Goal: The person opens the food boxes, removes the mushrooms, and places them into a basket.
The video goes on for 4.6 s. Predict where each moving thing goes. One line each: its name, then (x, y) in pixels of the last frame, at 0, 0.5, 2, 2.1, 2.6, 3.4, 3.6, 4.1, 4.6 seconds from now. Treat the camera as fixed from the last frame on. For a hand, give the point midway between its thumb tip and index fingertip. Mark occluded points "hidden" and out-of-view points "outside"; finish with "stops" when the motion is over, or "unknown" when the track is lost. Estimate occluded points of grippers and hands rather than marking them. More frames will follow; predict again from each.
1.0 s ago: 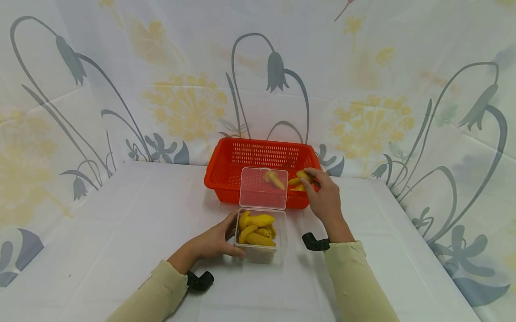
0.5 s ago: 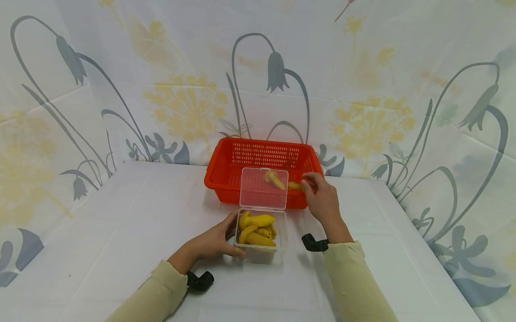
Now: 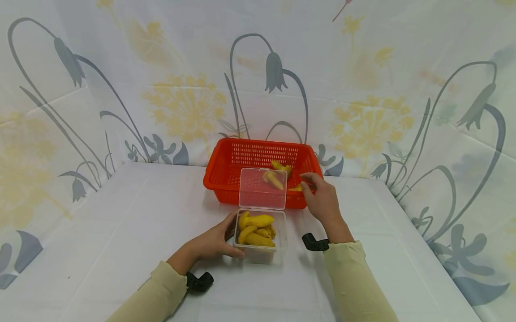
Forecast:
yellow mushroom: (254, 238) (254, 238) (254, 238) (254, 238) (254, 238) (248, 235) (249, 235) (260, 228) (269, 208)
right hand: (303, 179) (296, 182) (258, 212) (256, 215) (248, 227) (244, 238) (246, 235) (256, 221) (269, 200)

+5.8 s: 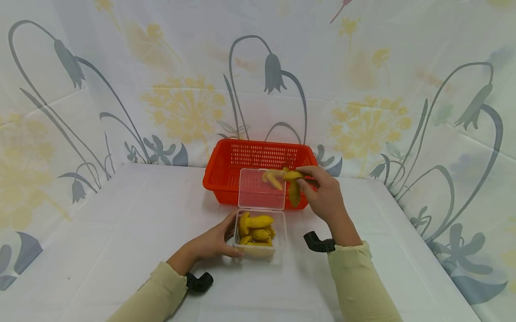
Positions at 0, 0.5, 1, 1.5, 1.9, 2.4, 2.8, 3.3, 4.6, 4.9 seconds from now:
yellow mushroom: (294, 184) (300, 179) (305, 176) (308, 175) (306, 178) (302, 181) (300, 182) (281, 186) hidden hidden
right hand: (298, 175) (308, 169) (315, 167) (320, 168) (314, 173) (306, 178) (304, 180) (303, 182) (279, 191) (272, 196)

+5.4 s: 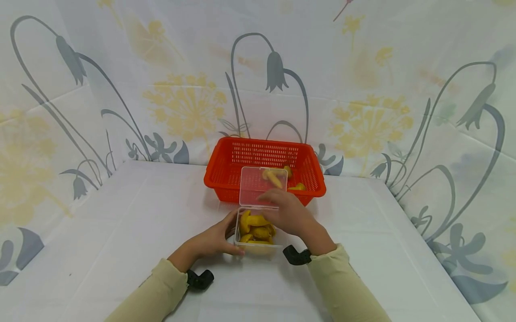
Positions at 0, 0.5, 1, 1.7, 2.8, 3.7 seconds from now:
yellow mushroom: (256, 219) (256, 219) (253, 219) (252, 220) (254, 217) (258, 206)
right hand: (259, 207) (256, 216) (254, 221) (254, 223) (254, 220) (259, 208)

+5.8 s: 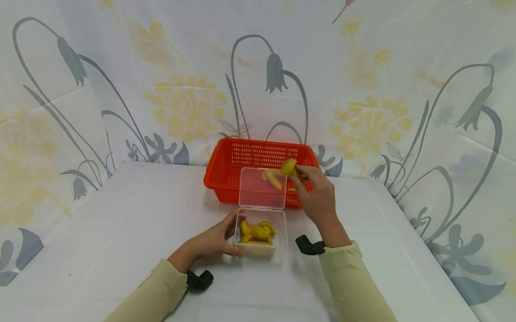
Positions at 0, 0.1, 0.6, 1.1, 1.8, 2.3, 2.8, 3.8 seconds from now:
yellow mushroom: (292, 169) (293, 169) (298, 168) (300, 169) (298, 174) (294, 182) stops
right hand: (295, 172) (296, 172) (302, 170) (305, 171) (304, 176) (303, 178) (300, 179) (282, 187)

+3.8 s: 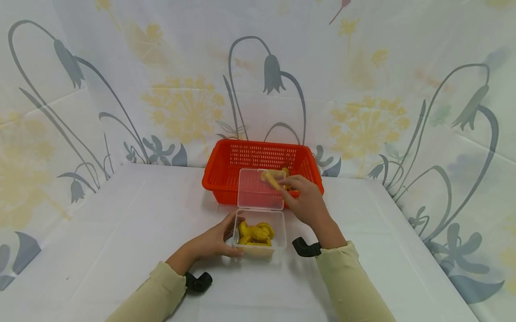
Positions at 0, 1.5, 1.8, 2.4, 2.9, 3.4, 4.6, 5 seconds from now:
yellow mushroom: (253, 233) (253, 233) (253, 233) (253, 233) (250, 232) (250, 233) (253, 221) (255, 210)
right hand: (281, 188) (258, 215) (257, 220) (254, 230) (254, 234) (255, 233) (261, 219) (263, 212)

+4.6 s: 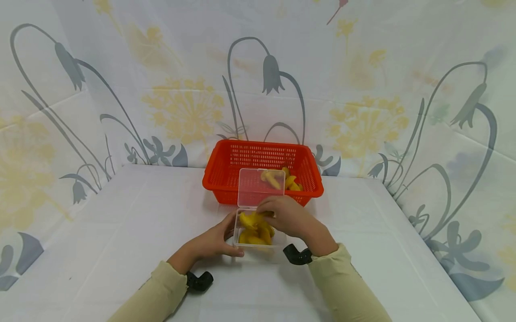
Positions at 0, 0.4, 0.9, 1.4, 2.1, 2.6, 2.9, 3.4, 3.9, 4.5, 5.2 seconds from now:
yellow mushroom: (253, 220) (255, 210) (256, 201) (261, 187) (283, 163) (292, 159) (295, 159) (297, 163) (297, 166) (292, 173) (285, 181)
right hand: (261, 219) (263, 211) (267, 203) (274, 190) (295, 170) (304, 165) (307, 165) (308, 168) (308, 172) (301, 178) (295, 182)

